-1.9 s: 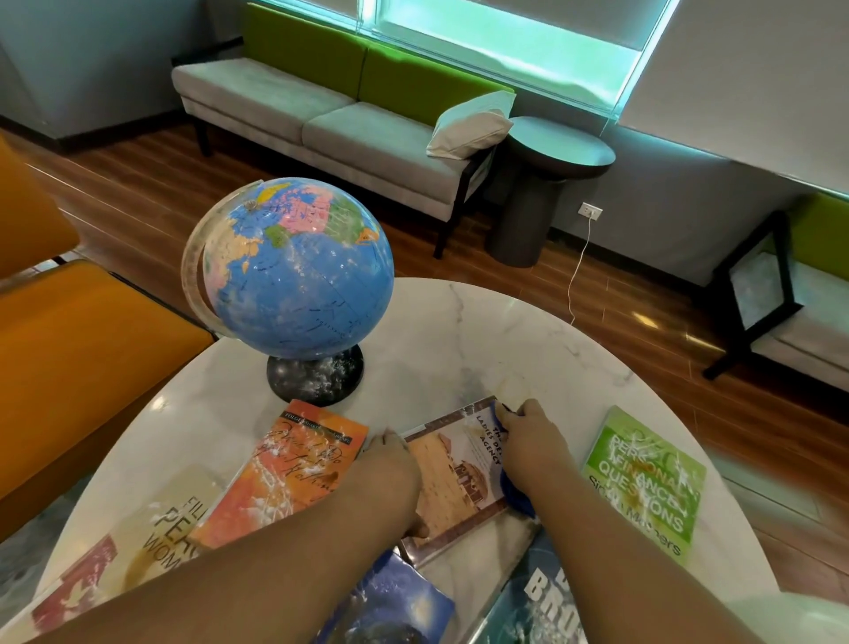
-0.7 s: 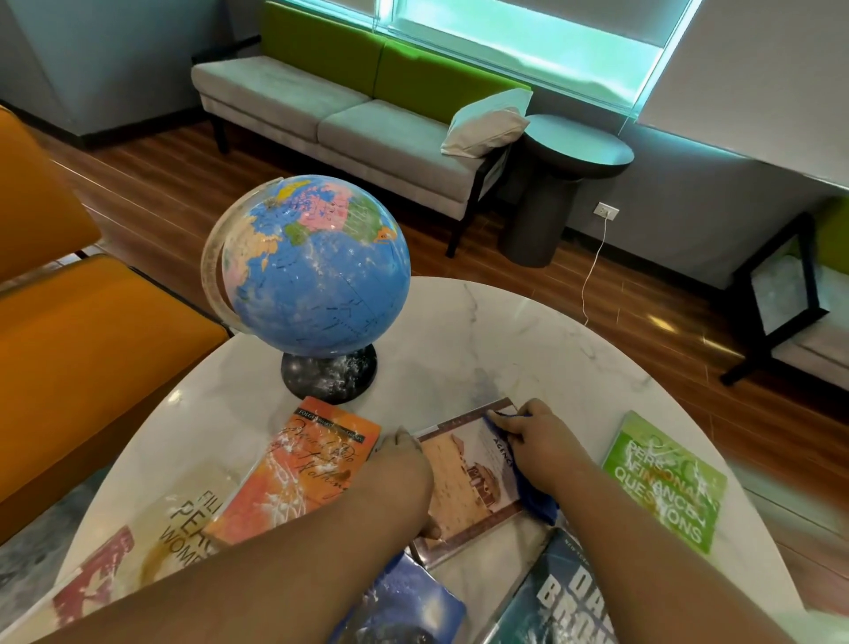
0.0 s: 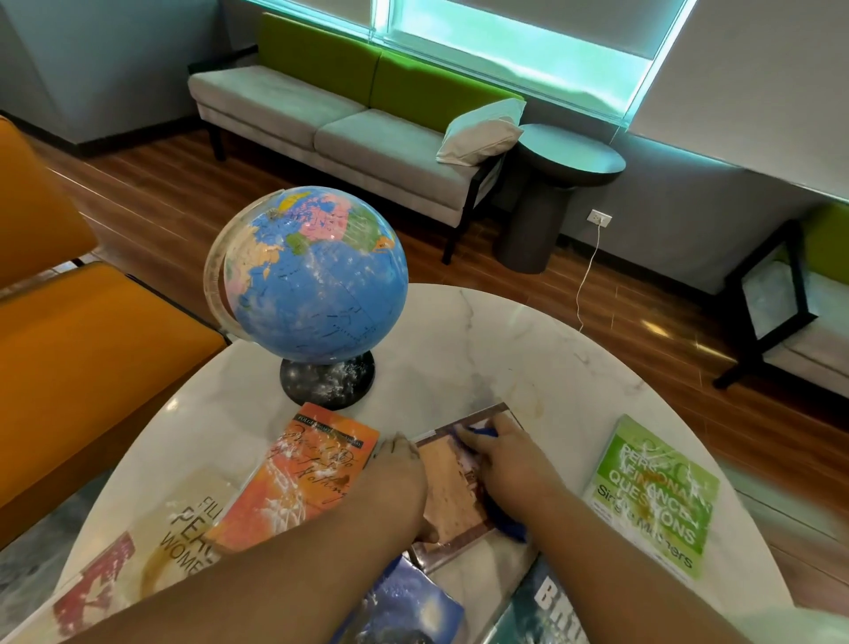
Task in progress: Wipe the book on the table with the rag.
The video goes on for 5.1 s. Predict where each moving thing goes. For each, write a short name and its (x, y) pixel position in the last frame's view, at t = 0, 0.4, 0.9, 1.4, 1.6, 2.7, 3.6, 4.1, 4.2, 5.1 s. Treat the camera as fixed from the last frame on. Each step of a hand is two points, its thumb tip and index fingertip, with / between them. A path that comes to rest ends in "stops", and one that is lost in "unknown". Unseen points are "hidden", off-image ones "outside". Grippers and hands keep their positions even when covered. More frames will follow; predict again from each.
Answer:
blue rag: (501, 515) (496, 538) (497, 525) (480, 550) (435, 444) (507, 506) (571, 460) (586, 523) (595, 524) outside
brown Ladies' Detective Agency book: (460, 482) (463, 482) (461, 482) (464, 481) (464, 481) (469, 481) (539, 416) stops
left hand: (436, 524)/(411, 424) (439, 517)/(415, 420) (435, 523)/(416, 425) (351, 458)/(362, 449) (346, 467)/(357, 468) (391, 484)/(408, 452) (495, 443)/(490, 435) (507, 468)/(501, 428) (499, 473)/(502, 446) outside
right hand: (470, 441)/(455, 416) (453, 457)/(456, 453) (472, 443)/(464, 424) (437, 466)/(426, 451) (425, 472)/(408, 424) (516, 507)/(490, 489) (575, 469)/(579, 457) (584, 459)/(584, 440) (602, 460)/(601, 431) outside

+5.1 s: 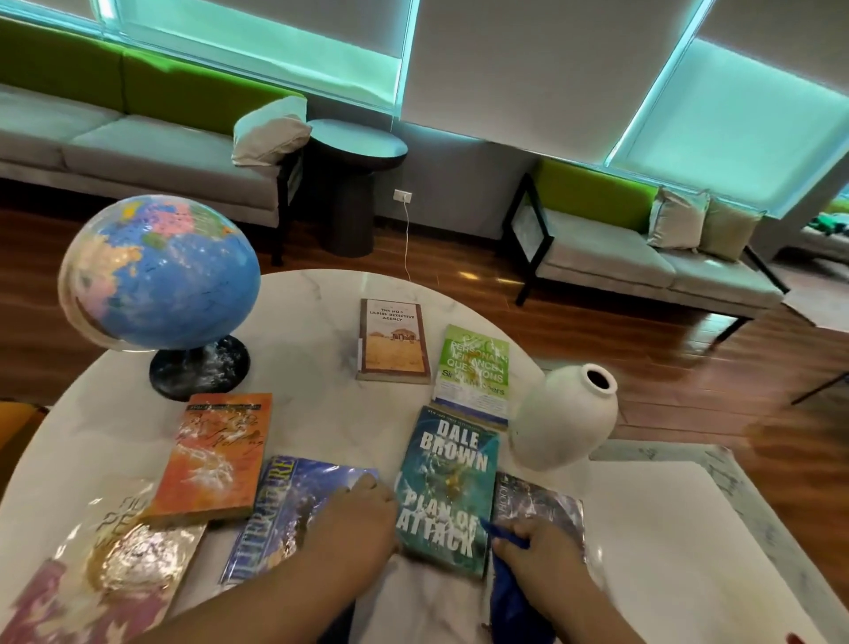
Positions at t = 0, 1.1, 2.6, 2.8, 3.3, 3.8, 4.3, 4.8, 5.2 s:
blue rag: (512, 604) (494, 633) (481, 631) (460, 634) (454, 623) (440, 605) (442, 595) (498, 615) (501, 579)
left hand: (385, 587)/(375, 545) (386, 529)/(393, 506) (385, 531)/(398, 503) (377, 546)/(392, 516) (363, 593)/(381, 552) (371, 563)/(378, 561) (362, 585)/(368, 572) (376, 587)/(383, 544) (390, 528)/(403, 497)
right hand: (494, 541)/(497, 560) (484, 546)/(466, 507) (451, 532)/(436, 504) (435, 551)/(410, 517) (424, 529)/(418, 512) (412, 516)/(404, 499) (426, 541)/(405, 486) (467, 516)/(452, 491) (489, 502)/(473, 487)

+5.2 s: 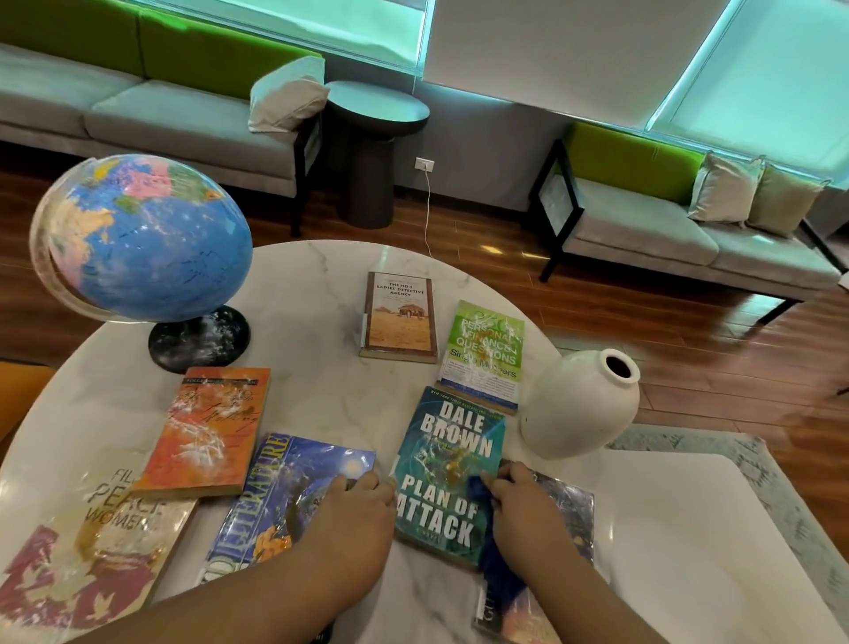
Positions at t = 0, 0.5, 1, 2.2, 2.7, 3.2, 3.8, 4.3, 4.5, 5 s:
blue rag: (497, 571) (496, 535) (489, 566) (478, 588) (486, 581) (494, 556) (490, 563) (486, 550) (476, 570) (461, 565)
left hand: (383, 512)/(399, 480) (360, 574)/(372, 536) (379, 520)/(398, 484) unknown
right hand: (490, 491)/(474, 473) (490, 465)/(491, 445) (483, 488)/(476, 461) (466, 511)/(441, 479) (467, 508)/(441, 471) (479, 481)/(463, 452) (458, 482)/(443, 467) (463, 472)/(449, 444) (440, 495)/(436, 487) (423, 484)/(418, 476)

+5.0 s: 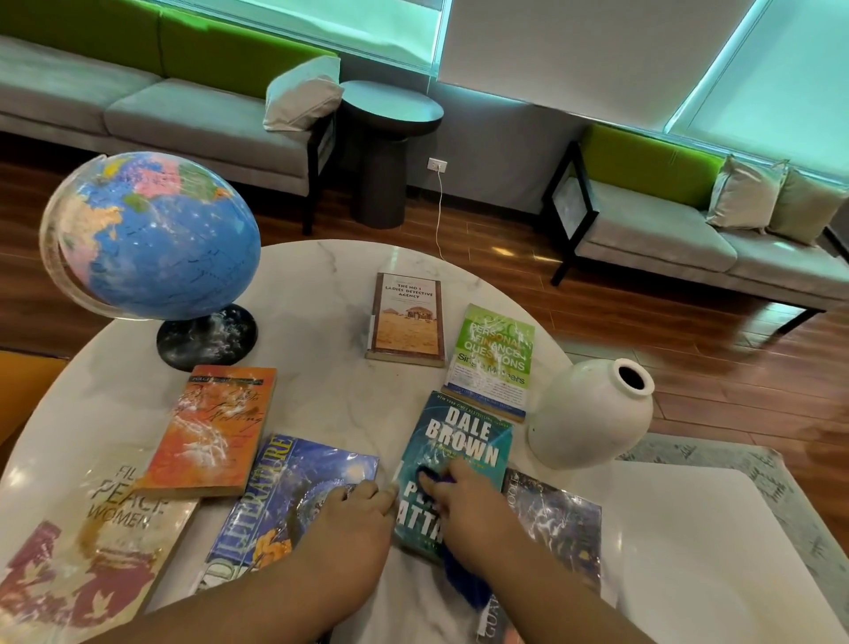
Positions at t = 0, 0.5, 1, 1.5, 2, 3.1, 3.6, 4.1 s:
blue rag: (463, 576) (460, 567) (441, 557) (455, 559) (409, 511) (507, 542) (498, 518) (481, 527)
left hand: (358, 596)/(382, 541) (356, 589)/(374, 555) (374, 537)/(402, 500) (374, 536)/(400, 491) (354, 541)/(367, 536) (412, 522)/(415, 457) stops
right hand: (427, 491)/(422, 483) (428, 485)/(417, 468) (421, 478)/(406, 452) (429, 479)/(419, 454) (404, 509)/(391, 474) (490, 465)/(484, 432) (482, 446)/(473, 418) (464, 457)/(455, 422)

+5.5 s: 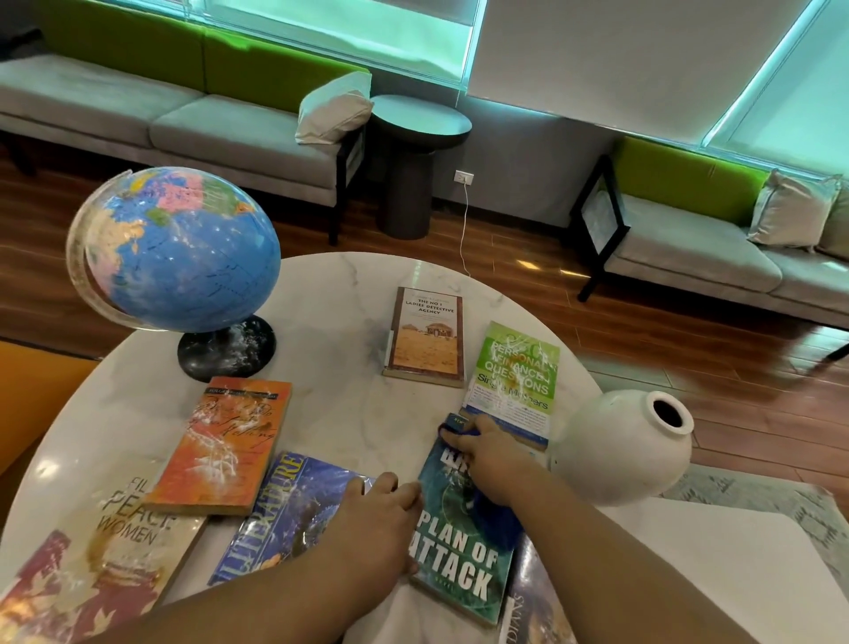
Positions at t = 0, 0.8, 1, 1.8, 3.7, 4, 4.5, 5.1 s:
blue rag: (495, 520) (492, 554) (491, 581) (487, 624) outside (512, 559) (484, 515) (458, 634)
left hand: (421, 552)/(427, 484) (419, 552)/(427, 482) (421, 552)/(427, 481) (422, 553)/(408, 464) (421, 547)/(425, 477) (420, 548)/(426, 478) (418, 543)/(423, 466) (410, 552)/(417, 481)
right hand: (475, 458)/(442, 425) (471, 473)/(466, 463) (450, 504)/(447, 489) (431, 545)/(421, 528) (478, 569)/(455, 519) (503, 482)/(497, 452) (482, 457)/(466, 408) (443, 593)/(423, 562)

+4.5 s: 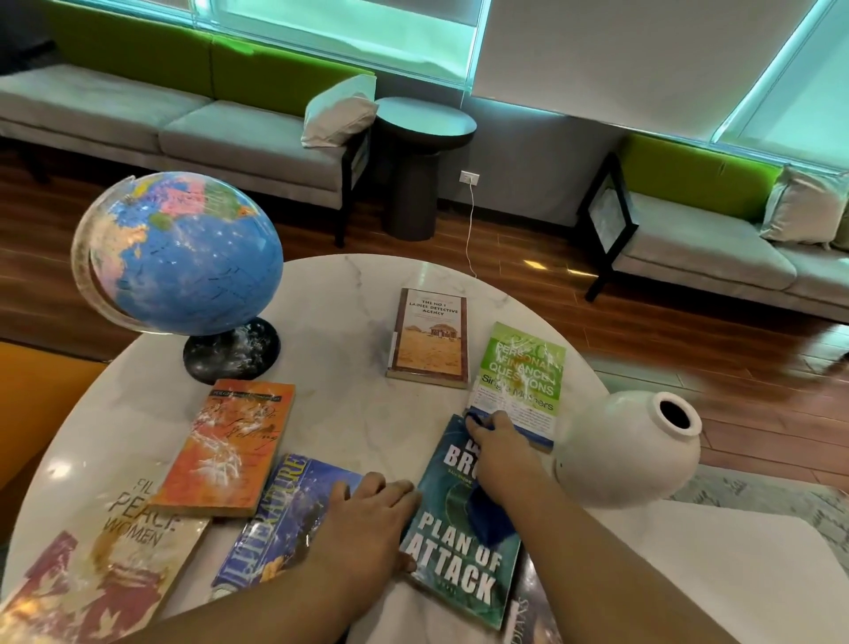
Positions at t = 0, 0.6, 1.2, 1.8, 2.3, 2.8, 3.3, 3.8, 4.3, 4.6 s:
blue rag: (488, 518) (461, 639) outside (499, 608) (466, 447) (460, 422) (461, 468) (478, 495) (484, 502) (502, 539)
teal Dale Brown book: (468, 515) (471, 505) (477, 508) (443, 429) (433, 342) (433, 323) stops
green personal finance book: (519, 382) (519, 382) (519, 382) (519, 382) (519, 382) (519, 382) (519, 382) (519, 382) (517, 386) (500, 423)
left hand: (421, 546)/(427, 468) (413, 555)/(421, 483) (438, 519)/(425, 512) (393, 457)/(393, 443) (398, 377)/(403, 372) (390, 363)/(405, 356) (418, 366)/(430, 356) (465, 409)/(474, 413) (470, 409)/(484, 406) (445, 448)/(451, 445)
right hand: (487, 460)/(470, 410) (446, 597)/(426, 565) (500, 590)/(490, 574) (476, 540)/(479, 507) (459, 396)/(463, 369) (457, 378)/(461, 362) (470, 413)/(491, 388) (486, 440)/(529, 419) (498, 444)/(534, 419) (507, 465)/(521, 449)

